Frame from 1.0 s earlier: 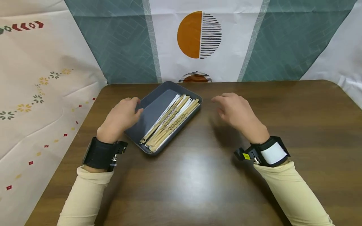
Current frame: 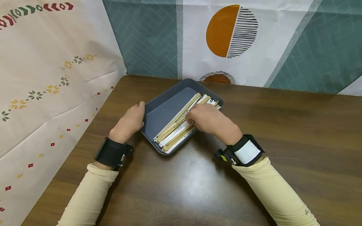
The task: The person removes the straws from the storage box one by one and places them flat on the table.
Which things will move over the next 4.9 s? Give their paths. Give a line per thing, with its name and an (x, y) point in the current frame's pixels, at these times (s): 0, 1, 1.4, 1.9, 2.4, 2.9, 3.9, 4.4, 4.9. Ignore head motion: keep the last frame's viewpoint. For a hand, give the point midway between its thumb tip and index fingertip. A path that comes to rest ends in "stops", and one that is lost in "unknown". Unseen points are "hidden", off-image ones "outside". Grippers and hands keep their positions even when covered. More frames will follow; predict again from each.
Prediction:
brown paper-wrapped straw: (189, 125) (232, 140) (247, 159) (247, 162) stops
right hand: (192, 122) (236, 140) (250, 161) (249, 164) (248, 149) (215, 122) (196, 117) (196, 116) (201, 118)

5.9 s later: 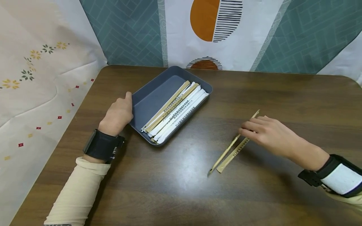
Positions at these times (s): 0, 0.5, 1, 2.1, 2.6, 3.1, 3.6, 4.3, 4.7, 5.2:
brown paper-wrapped straw: (235, 141) (243, 153) (250, 146) (242, 145) stops
white paper-wrapped straw: hidden hidden hidden hidden hidden hidden hidden (178, 111) (179, 109) (225, 113)
right hand: (243, 134) (251, 145) (257, 141) (238, 132) (207, 107) (184, 108) (184, 108) (184, 108) (184, 100) (233, 106)

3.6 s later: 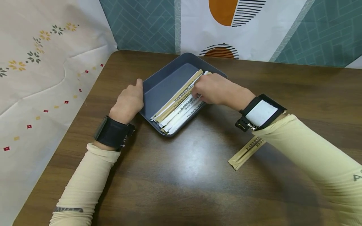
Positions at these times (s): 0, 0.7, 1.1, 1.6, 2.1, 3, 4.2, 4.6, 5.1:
white paper-wrapped straw: hidden (189, 103) (191, 99) (243, 106) (280, 131) (271, 145) (266, 144) stops
right hand: (196, 99) (196, 100) (198, 91) (253, 99) (291, 126) (276, 138) (206, 95) (194, 94) (194, 94)

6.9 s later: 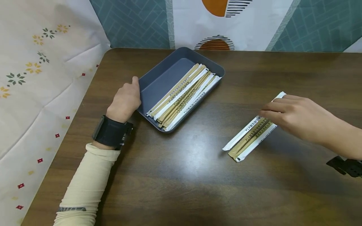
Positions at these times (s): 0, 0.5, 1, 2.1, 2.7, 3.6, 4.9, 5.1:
white paper-wrapped straw: (255, 122) (262, 130) (261, 130) (258, 131) stops
white paper-wrapped straw: (180, 94) (180, 94) (180, 94) (180, 94) (180, 94) (191, 89) (256, 126) (256, 126)
right hand: (267, 119) (273, 127) (271, 129) (205, 85) (183, 88) (199, 83) (260, 125) (260, 125)

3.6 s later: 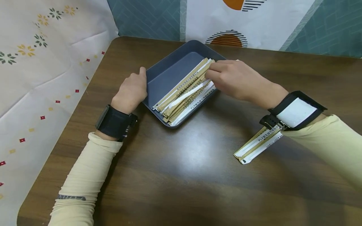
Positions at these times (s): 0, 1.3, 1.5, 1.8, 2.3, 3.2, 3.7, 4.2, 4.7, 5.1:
white paper-wrapped straw: (201, 86) (268, 130) stops
brown paper-wrapped straw: hidden hidden hidden hidden hidden (192, 89) (192, 89) (216, 86) (291, 114) (300, 143)
right hand: (210, 80) (270, 129) (271, 128) (275, 121) (229, 91) (192, 86) (193, 85) (225, 81) (295, 114) (309, 144)

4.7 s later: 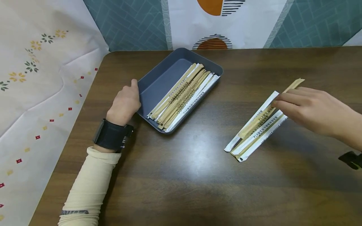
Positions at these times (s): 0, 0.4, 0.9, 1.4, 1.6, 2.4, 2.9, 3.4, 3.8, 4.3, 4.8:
brown paper-wrapped straw: (271, 108) (285, 134) (279, 141) (275, 139) stops
brown paper-wrapped straw: hidden hidden hidden hidden hidden hidden (179, 92) (180, 91) (193, 87) (253, 110) (289, 136)
right hand: (277, 107) (294, 134) (287, 142) (286, 138) (285, 122) (198, 87) (181, 87) (182, 87) (202, 83) (259, 105) (298, 131)

